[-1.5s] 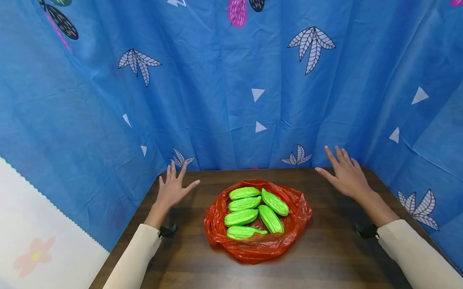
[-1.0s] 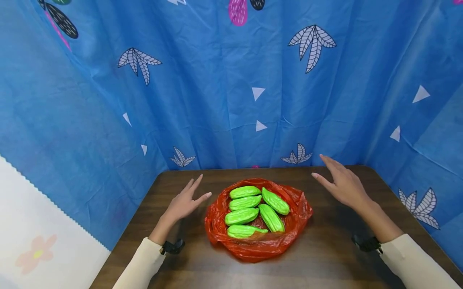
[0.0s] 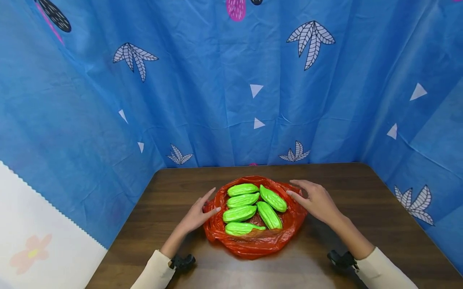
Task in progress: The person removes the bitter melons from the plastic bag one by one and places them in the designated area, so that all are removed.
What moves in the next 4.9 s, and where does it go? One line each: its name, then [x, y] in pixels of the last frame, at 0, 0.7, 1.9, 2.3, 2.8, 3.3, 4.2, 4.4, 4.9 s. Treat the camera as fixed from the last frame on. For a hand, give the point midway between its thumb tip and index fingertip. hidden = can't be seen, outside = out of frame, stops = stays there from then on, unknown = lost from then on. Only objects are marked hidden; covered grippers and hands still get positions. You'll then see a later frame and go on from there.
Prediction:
green bitter melon: [273, 199] [273, 199] [272, 198] [272, 198] [272, 198] [274, 197] [277, 190] [278, 190] [283, 186]
right hand: [290, 189] [281, 196] [277, 202] [276, 204] [277, 203] [279, 200] [284, 193] [284, 193] [291, 189]

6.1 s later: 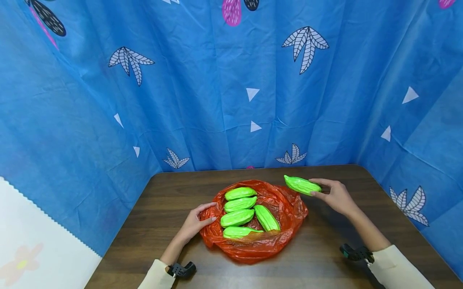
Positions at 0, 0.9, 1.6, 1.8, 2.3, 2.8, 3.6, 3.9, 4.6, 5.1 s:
green bitter melon: [302, 185] [320, 185] [326, 187] stops
right hand: [312, 187] [330, 186] [337, 188] [338, 188] [337, 191] [337, 190] [339, 187] [336, 185] [322, 186] [311, 190]

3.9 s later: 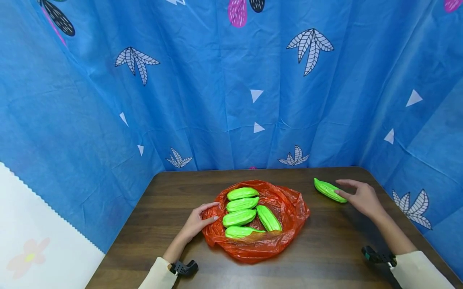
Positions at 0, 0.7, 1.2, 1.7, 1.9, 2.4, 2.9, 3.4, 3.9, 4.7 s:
right hand: [338, 187] [324, 187] [313, 191] [300, 197] [294, 199] [282, 207] [273, 213] [269, 218] [268, 221] [268, 223]

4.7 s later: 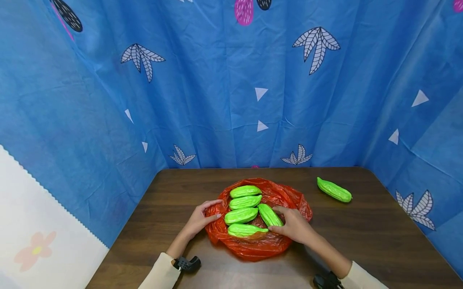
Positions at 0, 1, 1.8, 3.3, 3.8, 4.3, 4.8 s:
green bitter melon: [271, 217] [274, 213] [279, 207] [293, 197] [301, 196] [308, 197] [316, 197]
right hand: [271, 221] [276, 216] [283, 210] [300, 201] [308, 199] [315, 200] [323, 200]

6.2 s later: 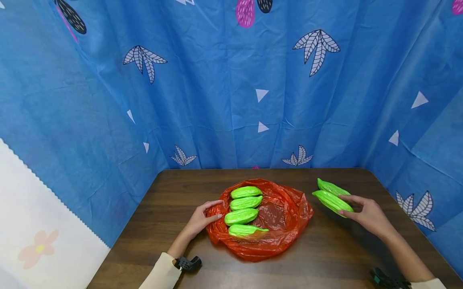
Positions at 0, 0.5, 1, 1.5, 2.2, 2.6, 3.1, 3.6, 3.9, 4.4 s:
green bitter melon: [333, 203] [337, 207] [340, 209] stops
right hand: [341, 206] [345, 209] [347, 211] [349, 211] [350, 210] [355, 206] [350, 200] [333, 199] [321, 202] [301, 208]

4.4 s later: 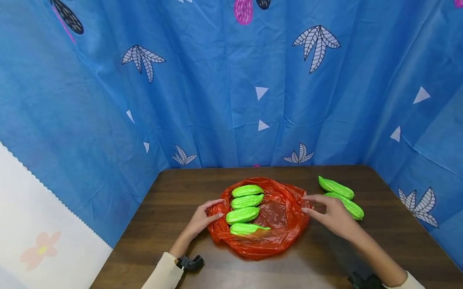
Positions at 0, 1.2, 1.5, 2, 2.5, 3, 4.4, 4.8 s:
right hand: [303, 207] [272, 218] [267, 218] [262, 216] [256, 219] [253, 225] [251, 234] [251, 234]

